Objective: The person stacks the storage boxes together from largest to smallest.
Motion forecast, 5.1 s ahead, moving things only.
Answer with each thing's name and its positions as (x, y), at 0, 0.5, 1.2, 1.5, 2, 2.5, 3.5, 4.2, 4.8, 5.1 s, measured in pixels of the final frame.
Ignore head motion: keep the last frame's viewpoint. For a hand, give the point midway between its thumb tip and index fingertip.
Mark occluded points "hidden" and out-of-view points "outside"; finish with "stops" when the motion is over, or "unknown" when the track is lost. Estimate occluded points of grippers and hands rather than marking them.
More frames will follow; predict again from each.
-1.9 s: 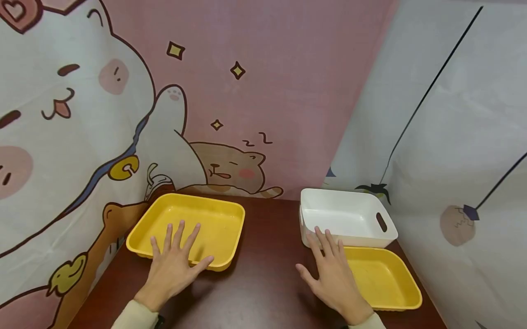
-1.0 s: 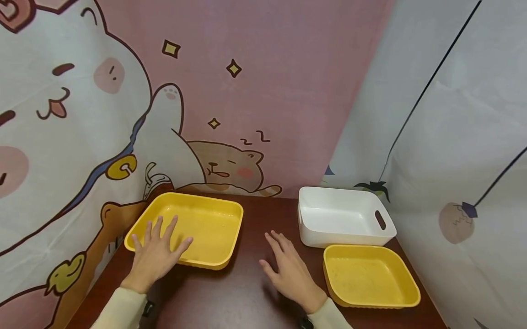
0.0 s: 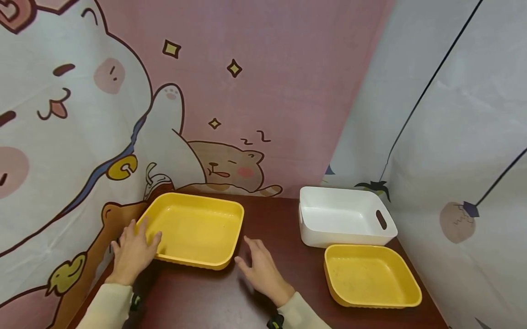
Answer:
large yellow tray: (188, 228) (190, 229) (191, 229) (191, 229) (194, 231) (199, 234) (207, 235) (212, 235) (221, 236) (225, 236)
left hand: (158, 226) (144, 230) (138, 234) (138, 235) (140, 237) (146, 239) (156, 241) (161, 243) (172, 243) (177, 244)
right hand: (246, 248) (237, 248) (237, 246) (238, 246) (241, 248) (248, 250) (260, 251) (267, 251) (277, 248) (282, 249)

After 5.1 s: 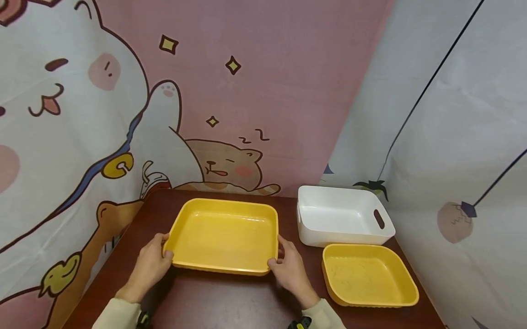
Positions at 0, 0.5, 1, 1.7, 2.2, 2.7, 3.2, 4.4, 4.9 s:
large yellow tray: (223, 236) (231, 238) (239, 240) (247, 241) (250, 242) stops
left hand: (174, 244) (181, 249) (190, 251) (197, 252) (201, 253) (203, 254) (203, 254) (221, 236) (242, 232)
right hand: (280, 249) (289, 250) (300, 252) (309, 253) (312, 253) (314, 253) (315, 252) (321, 245) (330, 238)

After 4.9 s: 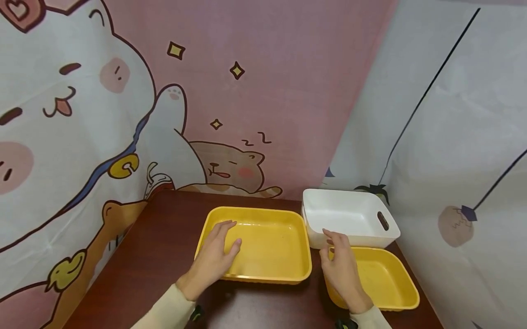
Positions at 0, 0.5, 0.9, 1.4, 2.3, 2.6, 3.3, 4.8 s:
left hand: (243, 232) (262, 229) (274, 226) (286, 223) (299, 219) (303, 219) (312, 217) (315, 216)
right hand: (330, 240) (339, 234) (348, 230) (359, 226) (372, 222) (377, 221) (390, 221) (402, 225)

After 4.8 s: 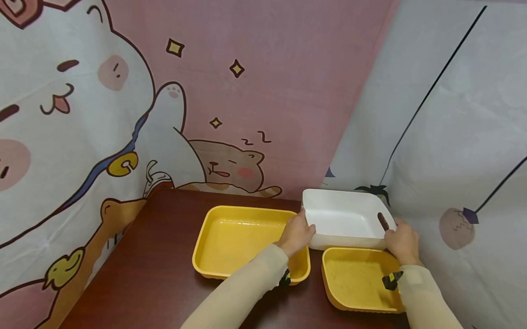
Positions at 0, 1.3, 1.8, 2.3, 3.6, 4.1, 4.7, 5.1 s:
white storage box with handles: (348, 218) (349, 219) (350, 219) (352, 215) (338, 202) (324, 201) (305, 202) (289, 204)
left hand: (315, 217) (317, 219) (319, 219) (321, 216) (300, 201) (286, 198) (264, 199) (247, 201)
right hand: (402, 226) (403, 230) (406, 227) (411, 220) (402, 206) (385, 205) (367, 204) (350, 205)

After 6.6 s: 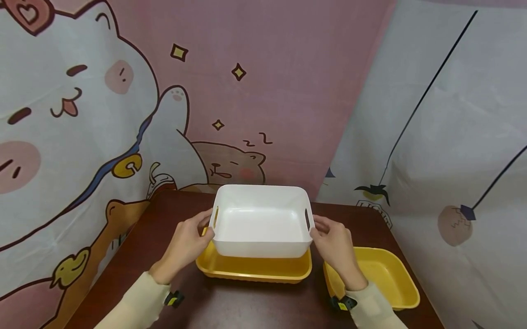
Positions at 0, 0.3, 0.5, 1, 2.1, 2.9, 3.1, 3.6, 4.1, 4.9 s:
white storage box with handles: (262, 221) (260, 223) (259, 225) (259, 228) (257, 232) stops
left hand: (218, 219) (217, 222) (216, 224) (215, 226) (213, 231) stops
right hand: (319, 223) (316, 226) (315, 229) (313, 232) (309, 238) (310, 239) stops

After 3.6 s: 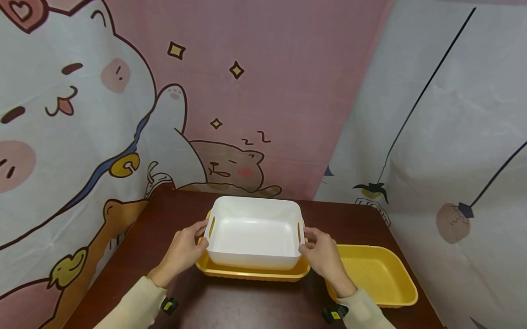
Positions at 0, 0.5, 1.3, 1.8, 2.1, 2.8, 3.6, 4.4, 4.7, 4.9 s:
left hand: (213, 230) (213, 231) (213, 232) (212, 232) (213, 232) (222, 227) (251, 230) (286, 241) (296, 245) (300, 248)
right hand: (307, 239) (307, 239) (307, 241) (307, 241) (307, 241) (311, 238) (324, 236) (346, 238) (352, 240) (355, 240)

